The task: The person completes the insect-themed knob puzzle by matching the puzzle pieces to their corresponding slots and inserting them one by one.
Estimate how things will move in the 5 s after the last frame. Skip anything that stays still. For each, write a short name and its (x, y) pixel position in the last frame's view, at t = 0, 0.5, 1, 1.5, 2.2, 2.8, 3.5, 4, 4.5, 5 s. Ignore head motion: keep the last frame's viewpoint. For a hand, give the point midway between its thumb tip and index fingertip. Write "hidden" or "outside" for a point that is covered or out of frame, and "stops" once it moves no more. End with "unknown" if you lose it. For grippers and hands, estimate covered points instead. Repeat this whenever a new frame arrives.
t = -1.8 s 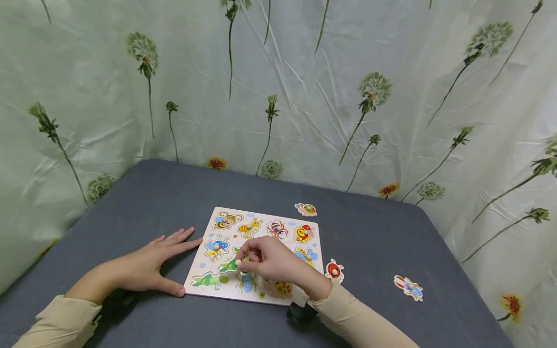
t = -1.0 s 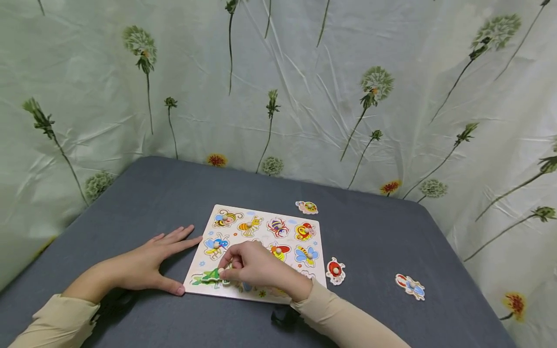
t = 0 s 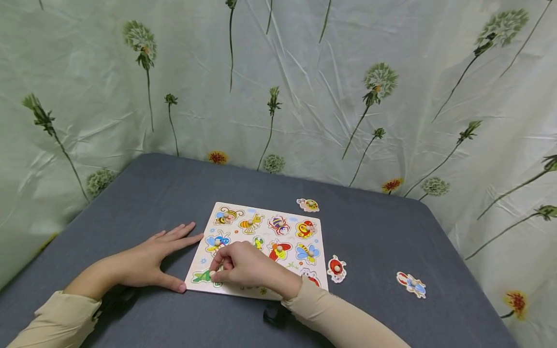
right hand: (207, 280) (209, 280) (238, 268) (284, 268) (342, 272) (380, 270) (407, 282) (411, 284) (410, 285) (407, 286)

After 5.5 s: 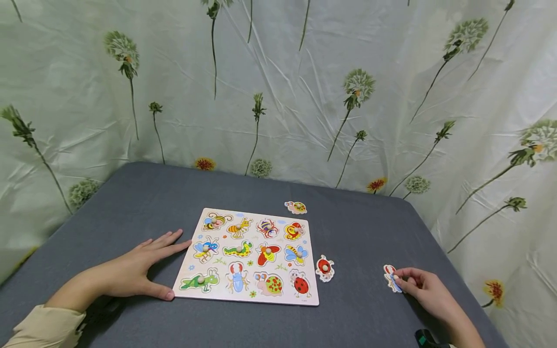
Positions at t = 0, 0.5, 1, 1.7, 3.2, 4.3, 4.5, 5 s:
blue and red stag beetle puzzle piece: (393, 278) (391, 272) (381, 261) (346, 253) (266, 260) (238, 277) stops
right hand: (393, 282) (392, 275) (381, 264) (345, 255) (265, 263) (238, 281) stops

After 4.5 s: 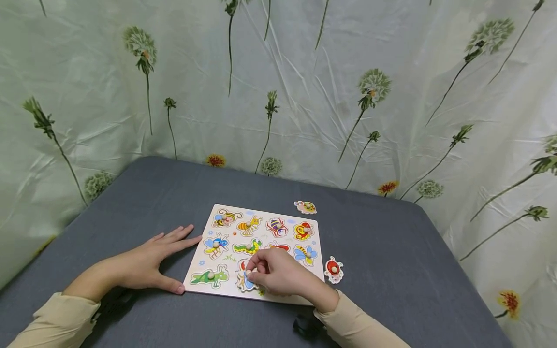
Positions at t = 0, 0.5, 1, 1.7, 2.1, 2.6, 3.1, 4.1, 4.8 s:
right hand: (245, 280) (244, 280) (244, 280) (245, 277) (261, 253) (287, 220) (300, 208) (305, 206) (306, 208)

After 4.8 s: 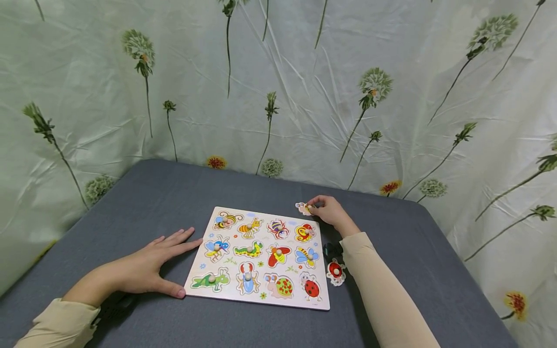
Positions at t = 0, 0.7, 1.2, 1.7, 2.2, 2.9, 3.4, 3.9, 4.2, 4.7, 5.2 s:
pink and yellow snail puzzle piece: (306, 208) (307, 209) (312, 210) (314, 214) (310, 221) (309, 236) (306, 247) (300, 259) (296, 267) (286, 278) (279, 284)
right hand: (307, 209) (309, 209) (314, 210) (316, 215) (313, 223) (311, 237) (306, 249) (302, 261) (297, 270) (287, 281) (280, 287)

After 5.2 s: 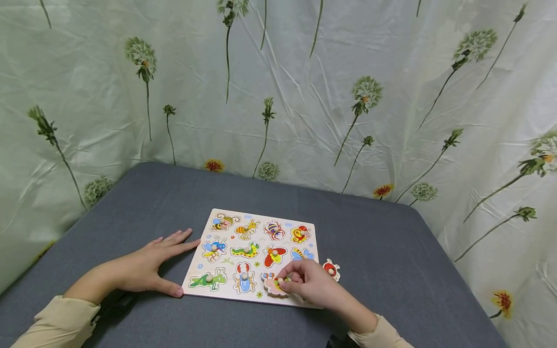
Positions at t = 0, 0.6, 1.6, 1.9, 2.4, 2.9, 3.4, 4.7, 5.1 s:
right hand: (276, 285) (274, 288) (281, 285) (301, 272) (321, 269) (325, 273) (328, 274) (337, 278) (337, 276)

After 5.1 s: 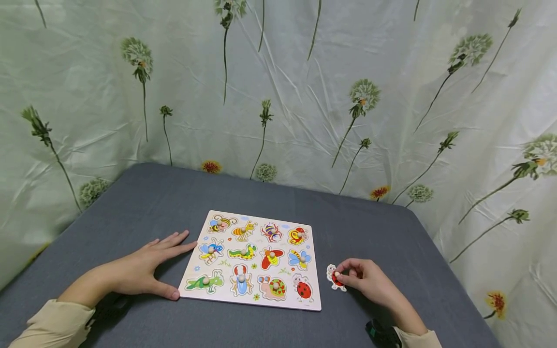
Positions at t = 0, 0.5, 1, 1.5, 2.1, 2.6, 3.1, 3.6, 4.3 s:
red ladybug puzzle piece: (336, 277) (336, 276) (335, 275) (334, 274) (327, 276) (316, 281) (308, 287) stops
right hand: (334, 278) (333, 277) (332, 275) (331, 274) (325, 276) (313, 280) (306, 287) (302, 288) (301, 289)

